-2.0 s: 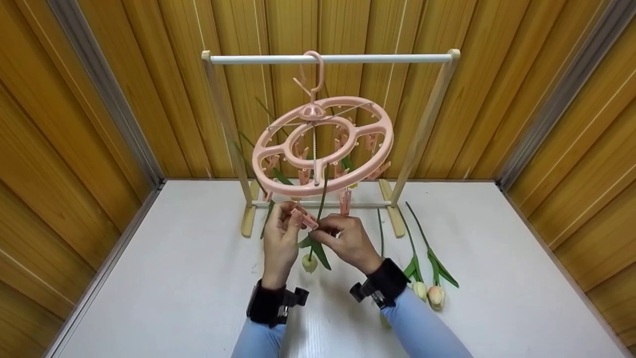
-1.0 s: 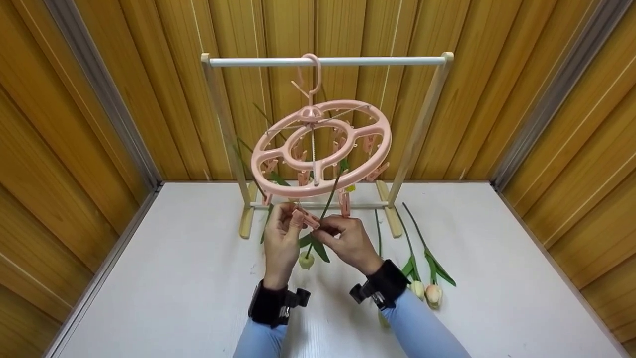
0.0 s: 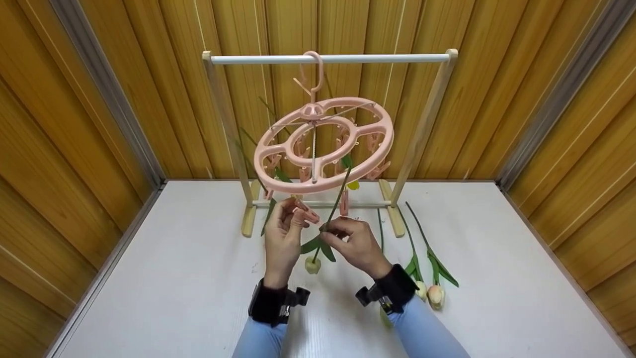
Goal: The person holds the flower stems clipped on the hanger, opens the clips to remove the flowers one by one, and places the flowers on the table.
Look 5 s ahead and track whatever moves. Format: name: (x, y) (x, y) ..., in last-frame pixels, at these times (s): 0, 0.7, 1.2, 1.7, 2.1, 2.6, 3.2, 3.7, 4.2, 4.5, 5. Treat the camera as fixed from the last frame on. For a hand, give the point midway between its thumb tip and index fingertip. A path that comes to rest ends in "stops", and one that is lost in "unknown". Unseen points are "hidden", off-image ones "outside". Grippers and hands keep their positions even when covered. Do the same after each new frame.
white tulip: (325, 228) (358, 234) (368, 234) (378, 232) (379, 232) (379, 231) (380, 233) (379, 236) (375, 239) (372, 241) (367, 248)
left hand: (309, 208) (302, 206) (300, 207) (308, 216) (318, 220) (324, 221) (330, 222) (334, 225) stops
right hand: (326, 238) (356, 245) (368, 243) (377, 240) (378, 239) (379, 238) (381, 236) (380, 236) (377, 240) (374, 242) (369, 248)

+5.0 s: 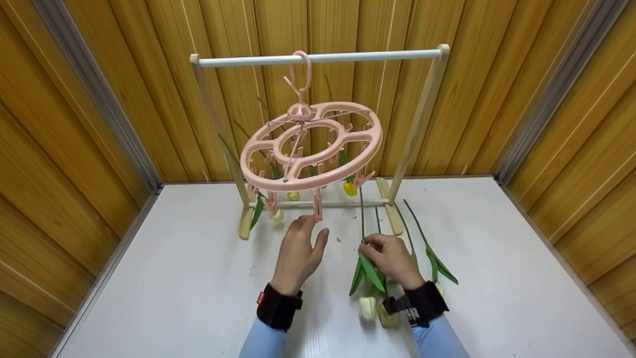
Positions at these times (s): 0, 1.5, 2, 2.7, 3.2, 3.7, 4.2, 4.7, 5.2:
white tulip: (364, 248) (360, 259) (359, 260) (356, 269) (356, 269) (357, 265) stops
right hand: (366, 248) (367, 260) (367, 265) (361, 272) stops

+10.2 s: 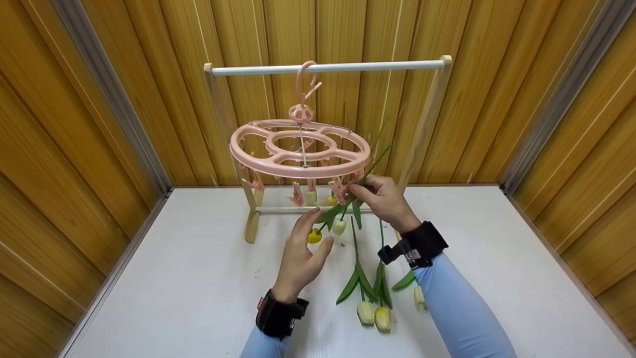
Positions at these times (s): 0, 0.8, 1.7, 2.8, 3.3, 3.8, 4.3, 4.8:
yellow tulip: (344, 199) (328, 205) (322, 210) stops
right hand: (354, 190) (338, 207) (337, 194) (343, 198) stops

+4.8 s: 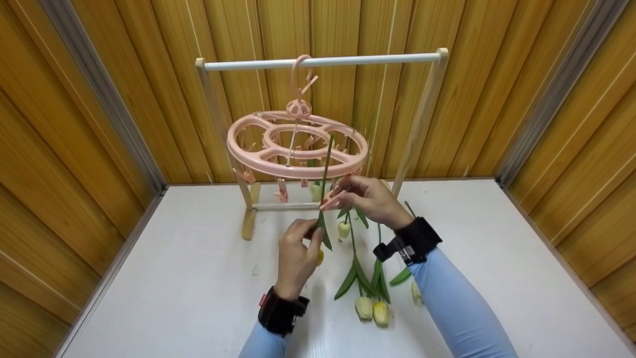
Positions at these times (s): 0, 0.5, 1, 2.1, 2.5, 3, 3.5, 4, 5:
right hand: (340, 198) (341, 198) (341, 198) (343, 197) (344, 198) (345, 198) (346, 195) (348, 192) (355, 188)

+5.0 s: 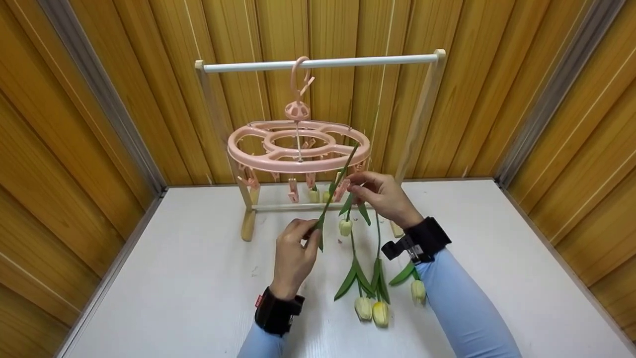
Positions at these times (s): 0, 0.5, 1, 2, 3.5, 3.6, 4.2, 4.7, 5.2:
yellow tulip: (322, 216) (324, 218) (324, 220) (330, 230) (328, 240) (328, 240) (329, 241) (330, 245) (330, 249)
left hand: (325, 230) (326, 230) (328, 230) (335, 238) (332, 250) (332, 250) (333, 250) (335, 251) (334, 256)
right hand: (354, 189) (373, 190) (390, 201) (390, 223) (376, 230) (376, 230) (371, 236) stops

